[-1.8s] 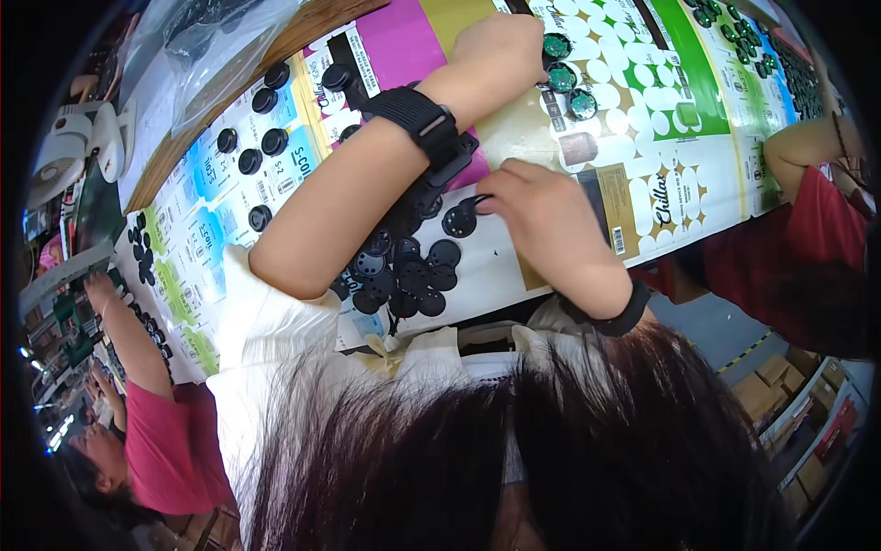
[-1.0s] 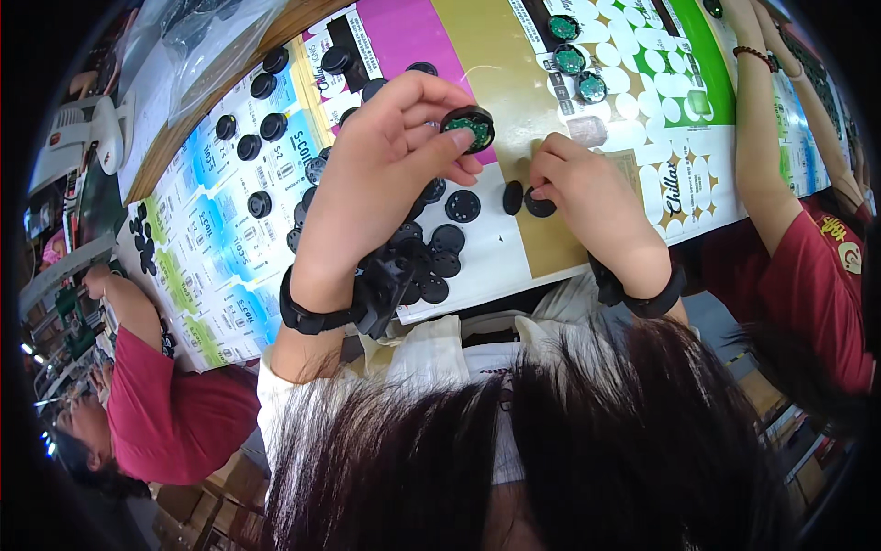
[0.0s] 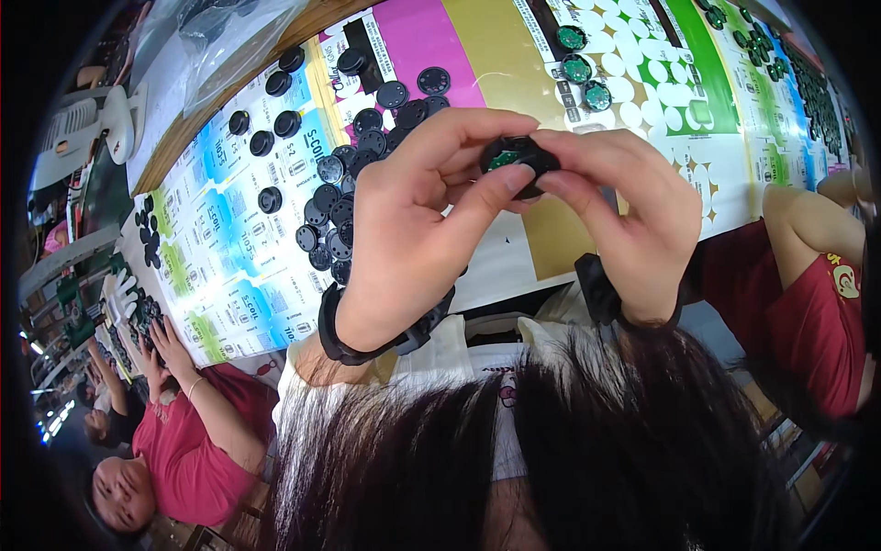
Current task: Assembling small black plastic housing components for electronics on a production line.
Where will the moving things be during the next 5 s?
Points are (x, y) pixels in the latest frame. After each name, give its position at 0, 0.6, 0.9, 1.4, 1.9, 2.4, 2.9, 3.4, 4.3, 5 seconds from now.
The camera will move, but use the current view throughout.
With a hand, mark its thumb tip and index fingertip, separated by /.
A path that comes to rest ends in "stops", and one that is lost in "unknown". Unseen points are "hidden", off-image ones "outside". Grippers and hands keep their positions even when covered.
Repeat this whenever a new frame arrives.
round black housing with green circuit board: (504, 160) (504, 175) (519, 178) (506, 165) (349, 126) (273, 118) stops
black perforated disc cover: (534, 168) (539, 182) (542, 186) (523, 174) hidden hidden hidden hidden hidden hidden
round black housing with green circuit board: (575, 69) (575, 69) (575, 69) (575, 69) (575, 69) (575, 69) (564, 107) (549, 157) (533, 179) (533, 178)
black perforated disc cover: (515, 196) (515, 196) (515, 196) (515, 196) (515, 196) (549, 176) (584, 157) (578, 161) (552, 190) (546, 185)
left hand: (522, 177)/(525, 125) (479, 195)/(504, 121) (505, 207)/(530, 119) (523, 190)/(525, 137) (360, 103)/(377, 80) (460, 76)/(456, 47) (566, 66)/(569, 49) (551, 193)/(566, 127) (524, 195)/(545, 139) (534, 194)/(545, 146)
right hand: (552, 183)/(551, 135) (533, 210)/(542, 136) (535, 223)/(545, 144) (538, 197)/(542, 136) (514, 194)/(496, 149) (535, 195)/(519, 174) (602, 166)/(588, 135) (593, 158)/(593, 125) (548, 224)/(558, 151) (544, 213)/(550, 150)

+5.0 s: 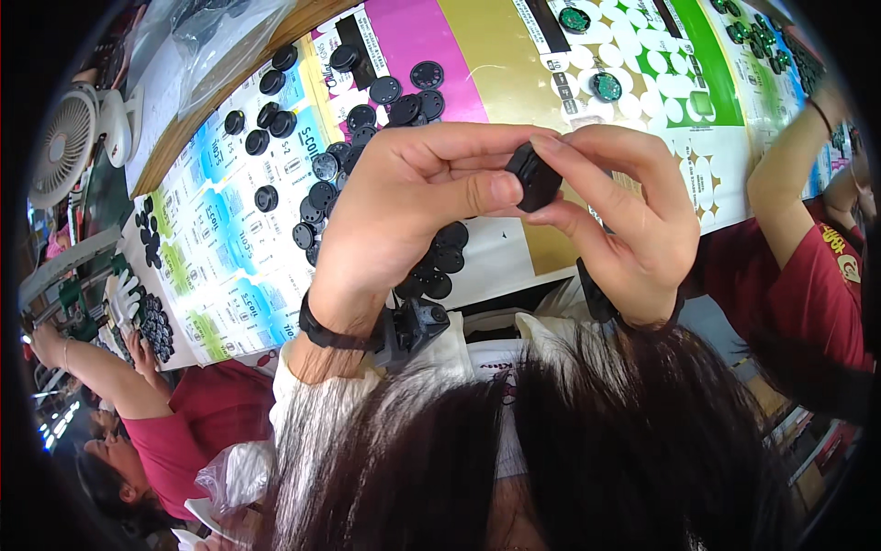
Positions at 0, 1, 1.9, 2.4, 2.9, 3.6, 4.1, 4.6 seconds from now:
round black housing with green circuit board: (524, 172) (505, 177) (539, 178) (488, 196) (429, 234) (273, 424) (290, 438) (295, 457)
black perforated disc cover: (540, 179) (520, 181) hidden hidden hidden (295, 404) (294, 442) (310, 432)
left hand: (527, 188)/(539, 139) (480, 174)/(507, 120) (514, 152)/(537, 127) (455, 189)/(490, 153) (372, 238)/(419, 185) (292, 436)/(257, 337) (332, 437)/(270, 372) (337, 444)/(281, 380)
right hand: (539, 208)/(544, 142) (527, 197)/(529, 125) (559, 152)/(521, 132) (530, 156)/(480, 139) (488, 171)/(421, 143) (339, 391)/(249, 388) (339, 423)/(249, 442) (354, 417)/(261, 458)

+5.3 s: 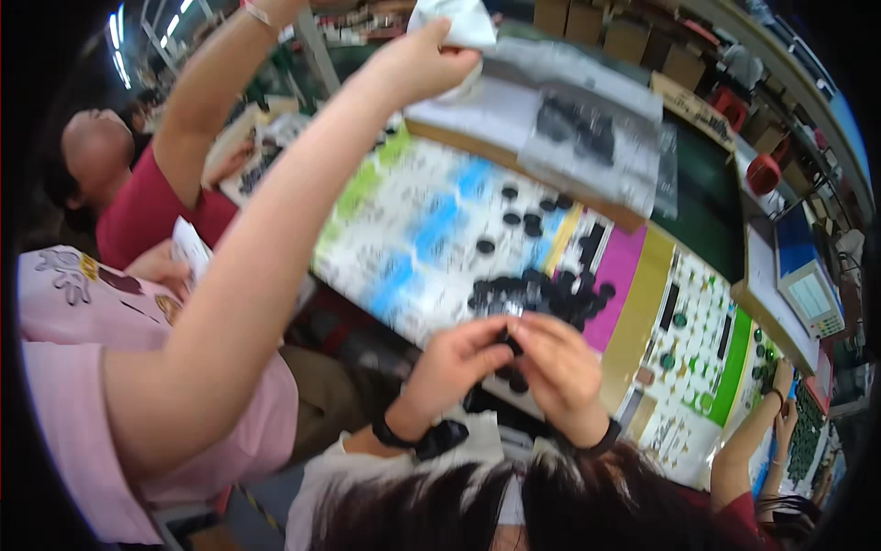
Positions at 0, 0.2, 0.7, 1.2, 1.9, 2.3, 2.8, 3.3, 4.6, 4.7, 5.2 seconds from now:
round black housing with green circuit board: (509, 339) (532, 341) (560, 344) (570, 338) (447, 227) stops
black perforated disc cover: (513, 342) (532, 342) (556, 345) (565, 339) hidden hidden hidden hidden hidden hidden hidden
round black housing with green circuit board: (668, 362) (668, 362) (668, 362) (668, 362) (668, 362) (668, 362) hidden hidden (600, 311) stops
black perforated disc cover: hidden hidden hidden hidden hidden hidden (642, 418) (669, 371) (618, 320) stops
left hand: (509, 352)/(516, 319) (527, 343)/(538, 322) (549, 346)/(566, 334) (564, 340)/(577, 332) (438, 247)/(446, 222) (581, 278)/(594, 260) (670, 376)/(670, 372) (652, 326)/(664, 320) (604, 316)/(610, 302) stops
right hand: (530, 356)/(520, 328) (537, 355)/(541, 331) (562, 352)/(566, 320) (566, 352)/(577, 323) (595, 344)/(604, 325) (590, 336)/(588, 319) (643, 418)/(649, 413) (673, 375)/(677, 368) (615, 334)/(627, 303) stops

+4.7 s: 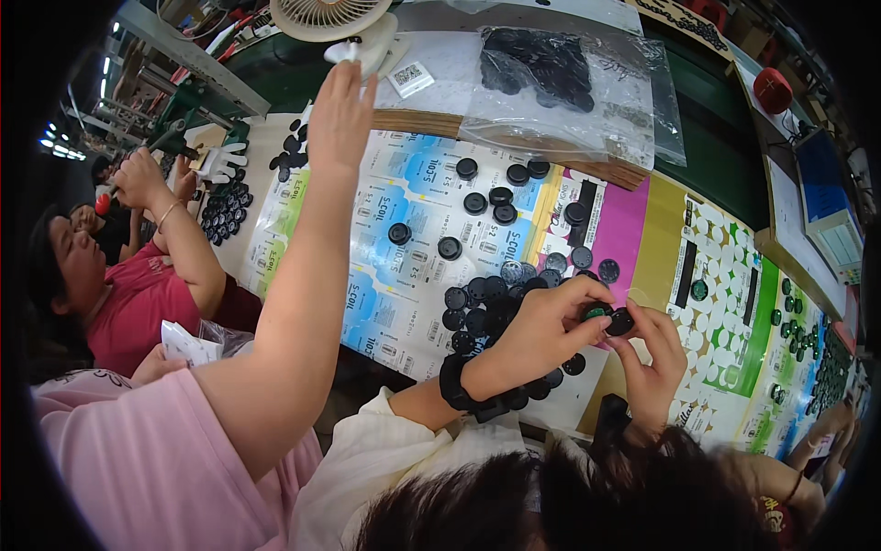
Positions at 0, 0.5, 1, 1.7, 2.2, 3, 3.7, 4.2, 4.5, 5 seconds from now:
round black housing with green circuit board: (596, 315) (595, 318) (595, 317) (596, 315) (589, 317) (586, 322) (582, 324) stops
black perforated disc cover: (619, 322) (618, 324) (619, 325) (619, 326) (599, 323) (595, 325) (590, 329) stops
left hand: (602, 323)/(608, 303) (601, 325)/(606, 302) (602, 329)/(608, 303) (586, 329)/(607, 287) (576, 333)/(599, 288) (583, 335)/(594, 293) (572, 331)/(590, 289) stops
right hand: (618, 337)/(630, 302) (615, 337)/(628, 304) (609, 343)/(629, 305) (609, 343)/(631, 302) (591, 350)/(613, 303) (589, 343)/(610, 301) (577, 356)/(600, 303) (570, 359)/(593, 307) stops

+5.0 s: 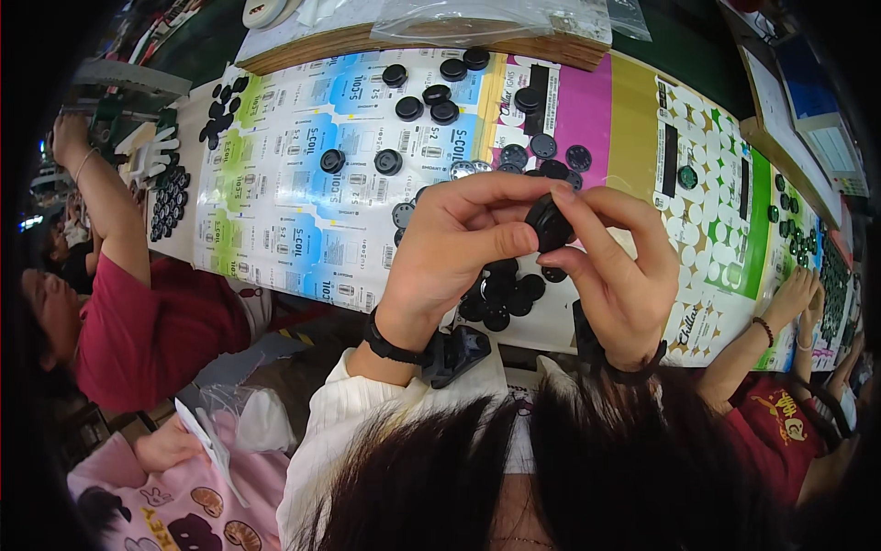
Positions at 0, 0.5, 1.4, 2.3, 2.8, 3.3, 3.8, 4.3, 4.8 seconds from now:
round black housing with green circuit board: (542, 220) (516, 227) (518, 244) (542, 237) (526, 239) (529, 241) (521, 244) (520, 235) (330, 200)
black perforated disc cover: (555, 226) (538, 217) (539, 230) (563, 220) (547, 228) (547, 231) (538, 236) (535, 226) hidden
left hand: (535, 235)/(548, 178) (539, 230)/(546, 202) (536, 235)/(549, 211) (551, 237)/(565, 216) (530, 238)/(554, 211) (530, 241)/(557, 218) (518, 239)/(548, 222) (519, 221)/(540, 203) (330, 211)/(335, 181)
right hand: (549, 260)/(559, 194) (548, 241)/(551, 206) (553, 235)/(533, 180) (580, 227)/(558, 178) (559, 239)/(544, 187) (558, 242)/(545, 192) (549, 246)/(533, 200) (523, 235)/(530, 195) (624, 202)/(629, 180)

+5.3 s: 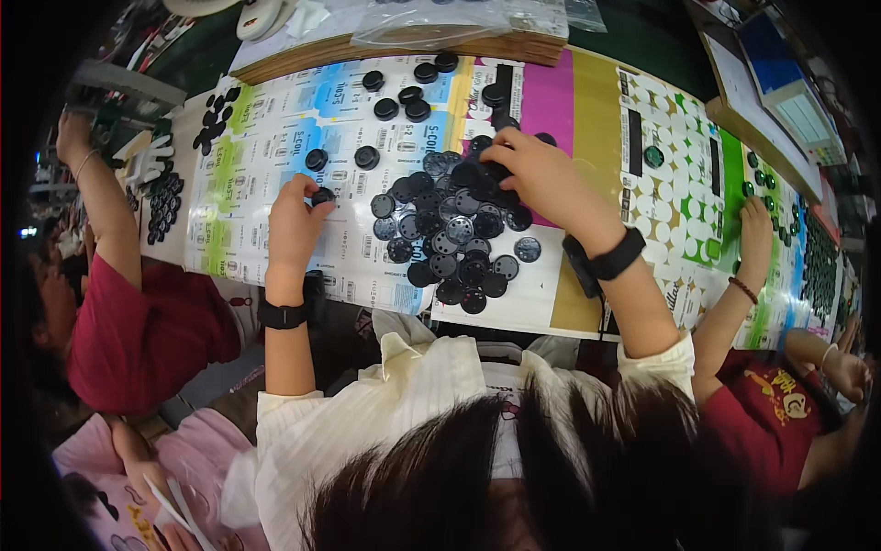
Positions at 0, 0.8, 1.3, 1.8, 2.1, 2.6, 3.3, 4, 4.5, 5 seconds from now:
round black housing with green circuit board: (652, 157) (645, 180) (638, 202) (577, 210) (591, 215) (583, 215) (575, 206) (554, 219) (415, 163) (338, 141)
black perforated disc cover: (496, 168) (680, 233) (664, 225) (600, 218) (613, 225) (592, 223) (583, 214) (553, 223) hidden hidden
left hand: (327, 209)/(316, 187) (649, 170)/(653, 154) (635, 209)/(650, 185) (583, 230)/(588, 188) (572, 214)/(596, 186) (572, 215)/(589, 182) (576, 221)/(587, 188) (538, 220)/(568, 206) (373, 151)/(395, 120) (342, 180)/(347, 140)
right hand: (510, 177)/(492, 156) (686, 240)/(689, 221) (673, 235)/(688, 204) (592, 242)/(612, 199) (593, 245)/(623, 197) (574, 250)/(604, 192) (577, 237)/(595, 194) (555, 231)/(564, 191) (520, 230)/(519, 191) (597, 232)/(597, 206)

